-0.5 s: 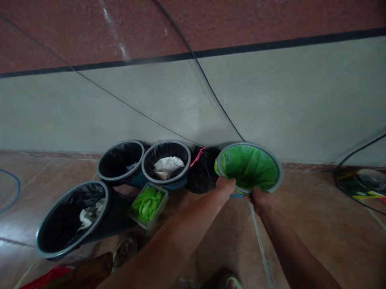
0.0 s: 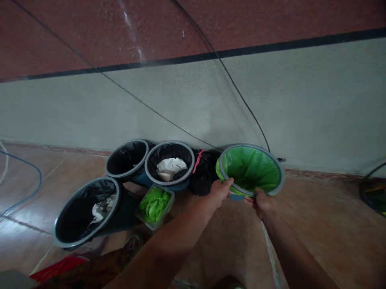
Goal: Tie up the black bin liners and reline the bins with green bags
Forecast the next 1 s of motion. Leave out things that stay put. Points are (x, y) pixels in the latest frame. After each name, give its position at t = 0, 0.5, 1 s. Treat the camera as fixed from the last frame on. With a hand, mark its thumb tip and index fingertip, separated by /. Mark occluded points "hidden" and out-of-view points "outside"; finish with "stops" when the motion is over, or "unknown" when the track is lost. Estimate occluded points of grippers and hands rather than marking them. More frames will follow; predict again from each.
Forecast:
left hand: (233, 180)/(231, 184) (159, 180)/(165, 185) (162, 179)/(161, 179)
right hand: (255, 189)/(255, 190) (192, 180)/(193, 185) (183, 178)/(184, 180)

